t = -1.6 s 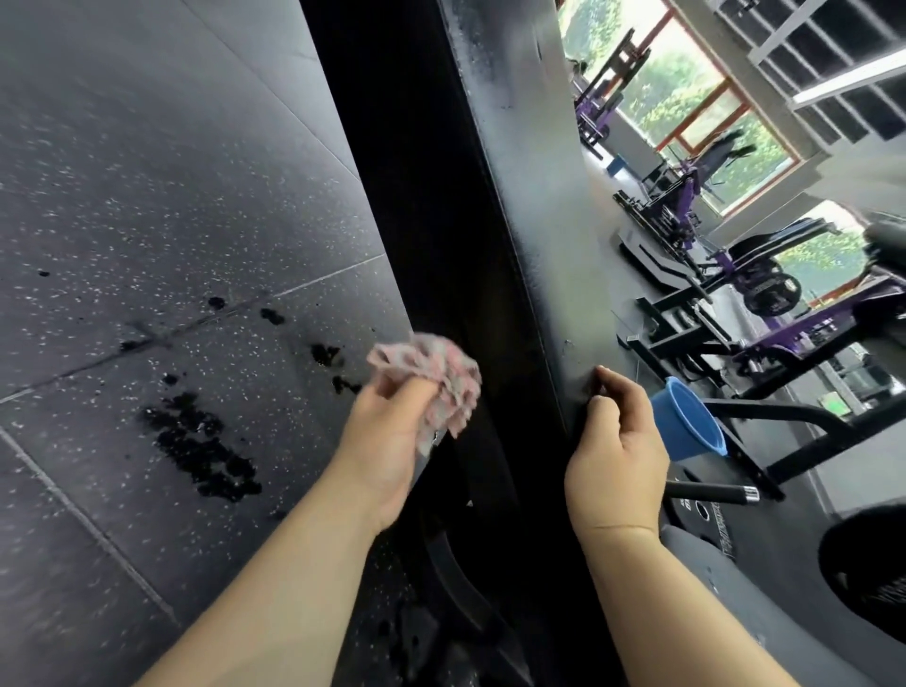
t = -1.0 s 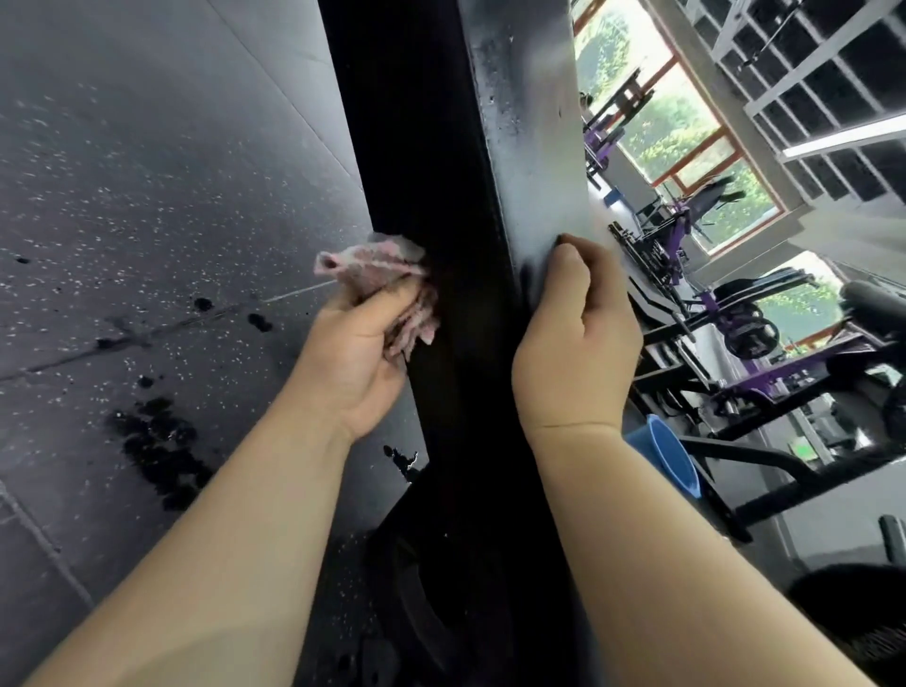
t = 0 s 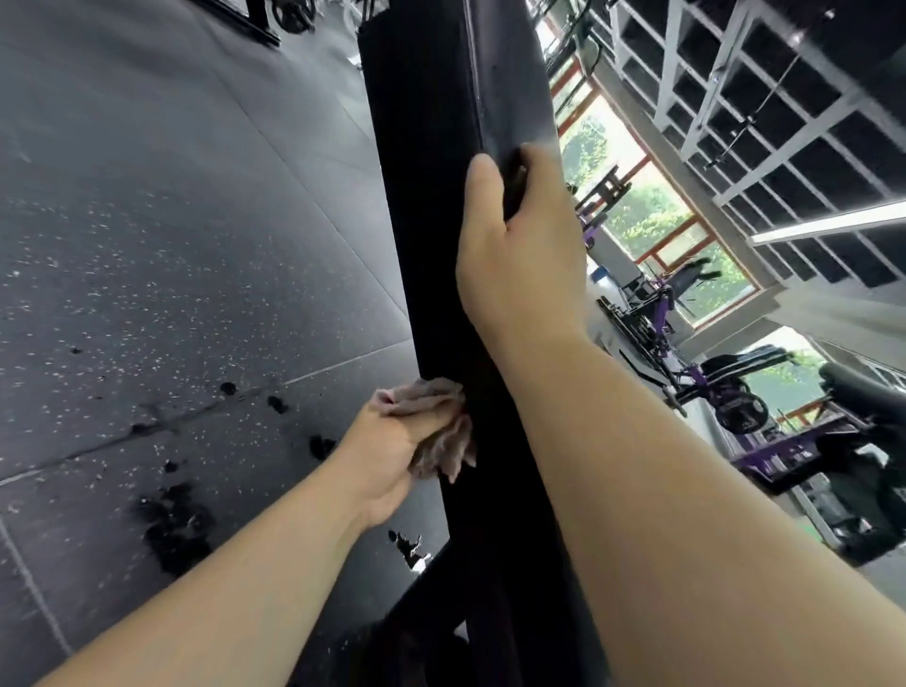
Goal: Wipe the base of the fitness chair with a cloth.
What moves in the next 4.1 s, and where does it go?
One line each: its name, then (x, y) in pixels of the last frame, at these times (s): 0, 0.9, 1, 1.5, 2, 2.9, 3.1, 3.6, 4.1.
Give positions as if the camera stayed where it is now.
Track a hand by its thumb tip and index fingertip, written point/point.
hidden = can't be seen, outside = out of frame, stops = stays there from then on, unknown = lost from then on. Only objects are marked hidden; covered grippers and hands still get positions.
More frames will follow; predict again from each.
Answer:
pink and grey cloth: (433, 425) (385, 189) (396, 272) (365, 81) (364, 35) (398, 286) (397, 253) (413, 352) (422, 546)
left hand: (466, 404)/(465, 407) (418, 181)/(431, 172) (433, 269)/(427, 259) (402, 73)/(403, 64) (390, 4)/(404, 1) (447, 267)/(442, 271) (429, 219)/(440, 218) (440, 335)/(463, 332) (449, 563)/(449, 540)
right hand: (485, 161)/(500, 161) (462, 142)/(497, 145) (451, 151)/(491, 156) outside outside/(455, 1) outside (463, 243)/(527, 206) (509, 416)/(565, 360) (535, 514)/(578, 463)

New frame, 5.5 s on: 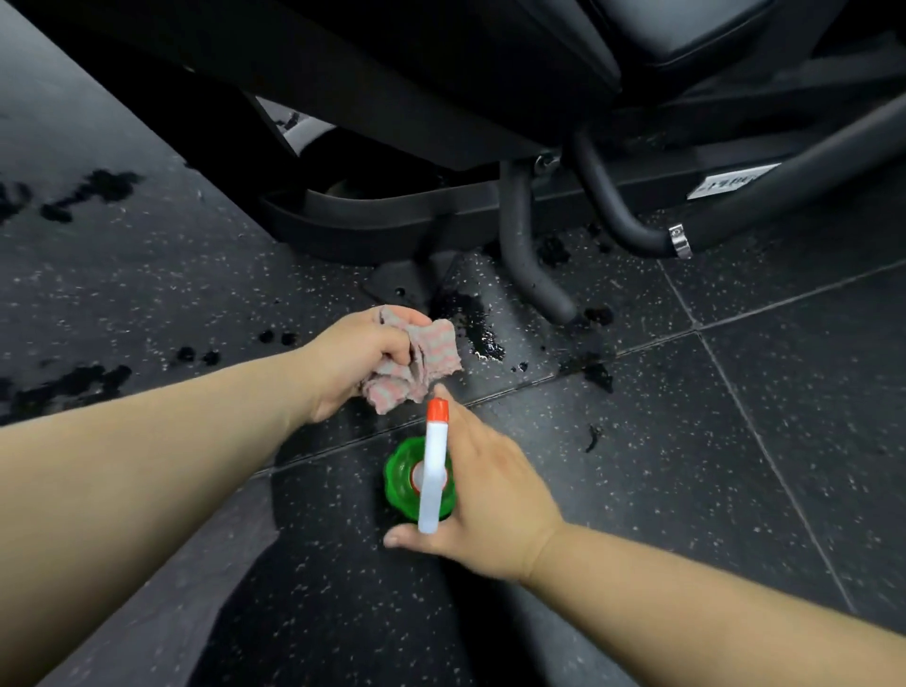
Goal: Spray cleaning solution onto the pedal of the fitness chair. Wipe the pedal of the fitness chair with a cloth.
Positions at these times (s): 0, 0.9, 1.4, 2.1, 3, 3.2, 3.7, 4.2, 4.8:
pink and grey cloth: (415, 358) hidden outside outside outside outside outside (654, 315) (654, 364)
green spray bottle: (423, 476) hidden outside outside outside outside (646, 102) (602, 464) (601, 480)

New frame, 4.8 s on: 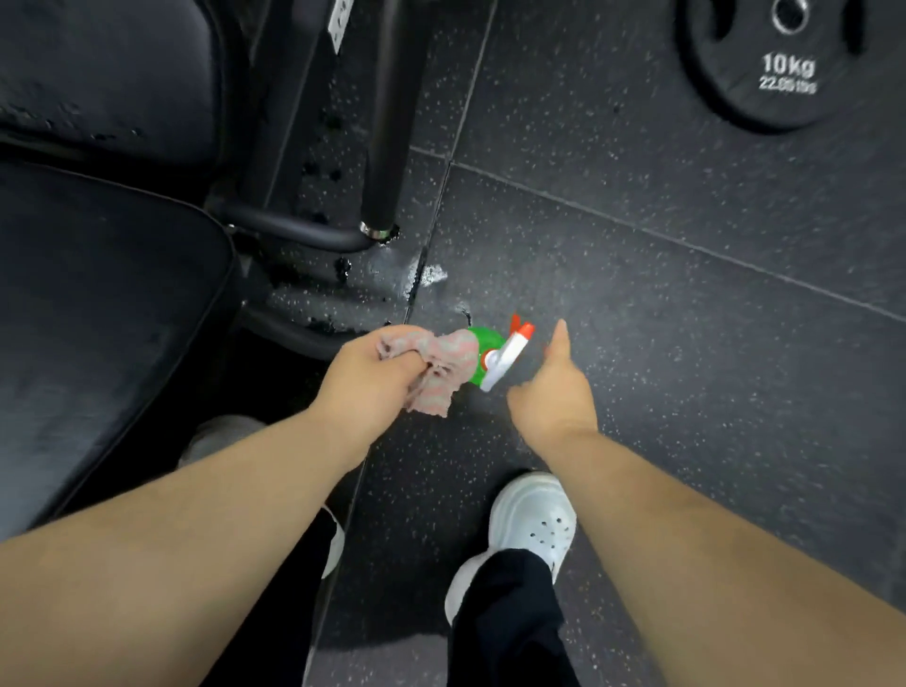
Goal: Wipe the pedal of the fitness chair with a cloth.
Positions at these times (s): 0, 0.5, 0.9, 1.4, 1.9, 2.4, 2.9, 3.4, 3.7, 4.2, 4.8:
pink and grey cloth: (437, 368) (12, 110) outside outside outside outside outside outside outside outside outside
left hand: (425, 355)/(442, 345) outside outside outside outside outside outside outside outside outside outside
right hand: (520, 384)/(557, 320) (52, 131)/(14, 133) outside (9, 190)/outside (5, 180)/outside outside outside outside outside (12, 80)/(40, 124) (126, 85)/(150, 124)

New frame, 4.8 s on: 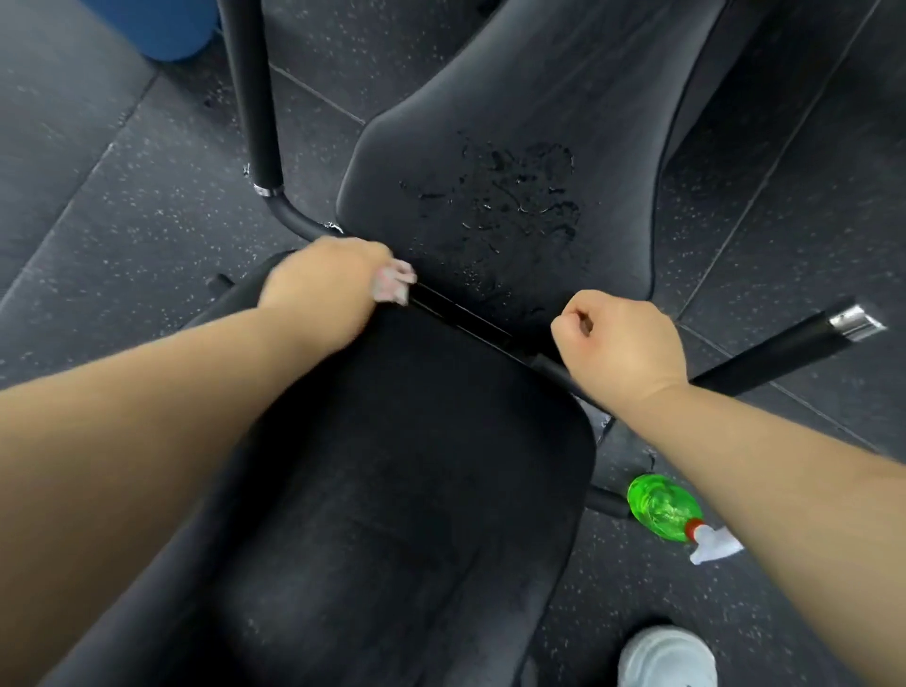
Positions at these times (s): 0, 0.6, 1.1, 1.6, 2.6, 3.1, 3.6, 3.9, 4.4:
pink and grey cloth: (394, 280) (544, 360) (501, 347) (516, 358) (455, 318) (335, 274) (365, 226) (357, 235) (446, 285)
left hand: (381, 292)/(382, 288) (529, 350)/(527, 349) (483, 335)/(495, 344) (500, 358)/(514, 352) (434, 319)/(462, 313) (336, 281)/(331, 303) (386, 253)/(362, 240) (357, 259)/(340, 250) (442, 300)/(440, 301)
right hand: (575, 314)/(570, 335) (577, 313)/(567, 334) (616, 335)/(593, 354) (606, 301)/(662, 256) (597, 300)/(659, 265) (501, 199)/(488, 219) (524, 200)/(534, 220) (565, 201)/(587, 207) (562, 208)/(576, 219)

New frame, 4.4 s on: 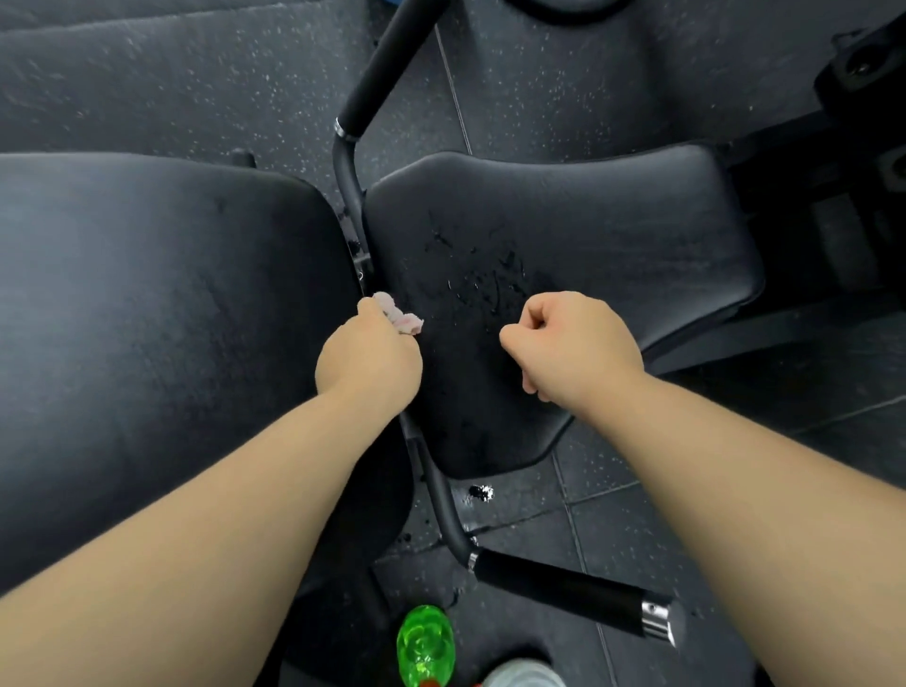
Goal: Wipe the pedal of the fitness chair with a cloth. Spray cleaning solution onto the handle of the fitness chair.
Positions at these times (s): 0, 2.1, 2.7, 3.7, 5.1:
pink and grey cloth: (399, 316) (374, 223) (431, 408) (423, 535) hidden
green spray bottle: (426, 649) (426, 649) (426, 649) (426, 649) outside
left hand: (385, 324)/(385, 323) (366, 236)/(365, 221) (429, 413)/(395, 377) (423, 553)/(413, 525) outside
right hand: (524, 337)/(527, 354) (507, 391)/(505, 437) (505, 426)/(507, 457) (522, 548)/(514, 590) outside

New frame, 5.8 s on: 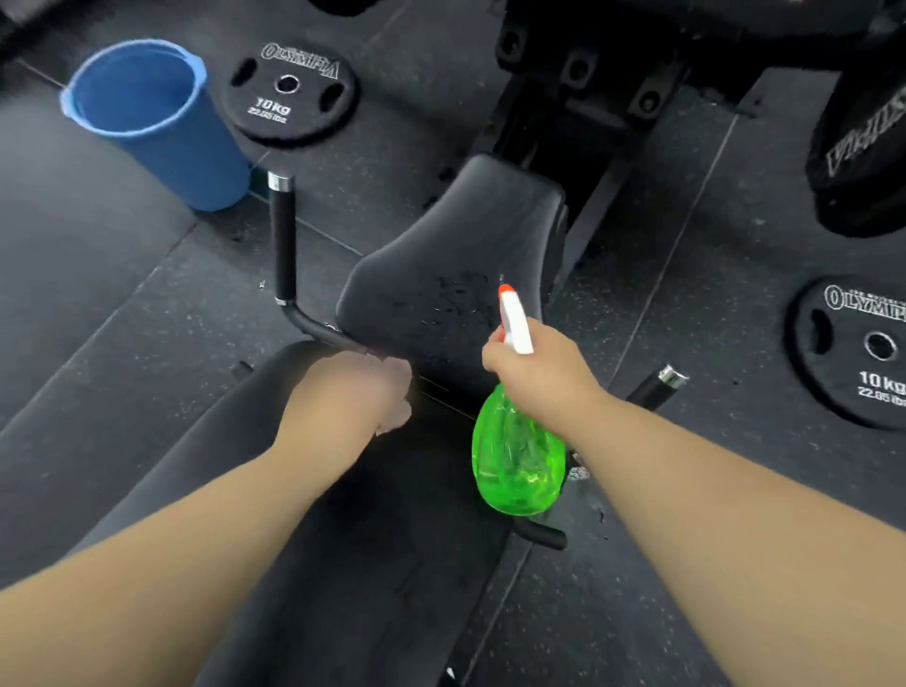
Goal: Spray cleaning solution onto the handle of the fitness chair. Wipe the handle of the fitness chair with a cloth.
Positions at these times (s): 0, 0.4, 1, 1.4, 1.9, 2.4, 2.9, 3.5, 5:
pink and grey cloth: (392, 397) (362, 447) (375, 437) (442, 463) (631, 563) (621, 575) (639, 488) (483, 355) (446, 341)
green spray bottle: (518, 439) (540, 452) (604, 452) (635, 513) (633, 594) (608, 579) stops
left hand: (407, 377)/(364, 399) (366, 435)/(338, 452) (377, 433)/(350, 444) (447, 460)/(414, 473) (618, 571)/(632, 572) (615, 583)/(632, 574) (642, 497)/(654, 477) (411, 377)/(418, 322) (418, 380)/(418, 317)
right hand: (489, 351)/(494, 357) (461, 389)/(448, 371) (514, 394)/(486, 378) (547, 445)/(558, 448) (635, 572)/(653, 509) (639, 611)/(648, 559) (662, 487)/(647, 485) (517, 373)/(493, 351) (468, 364)/(465, 348)

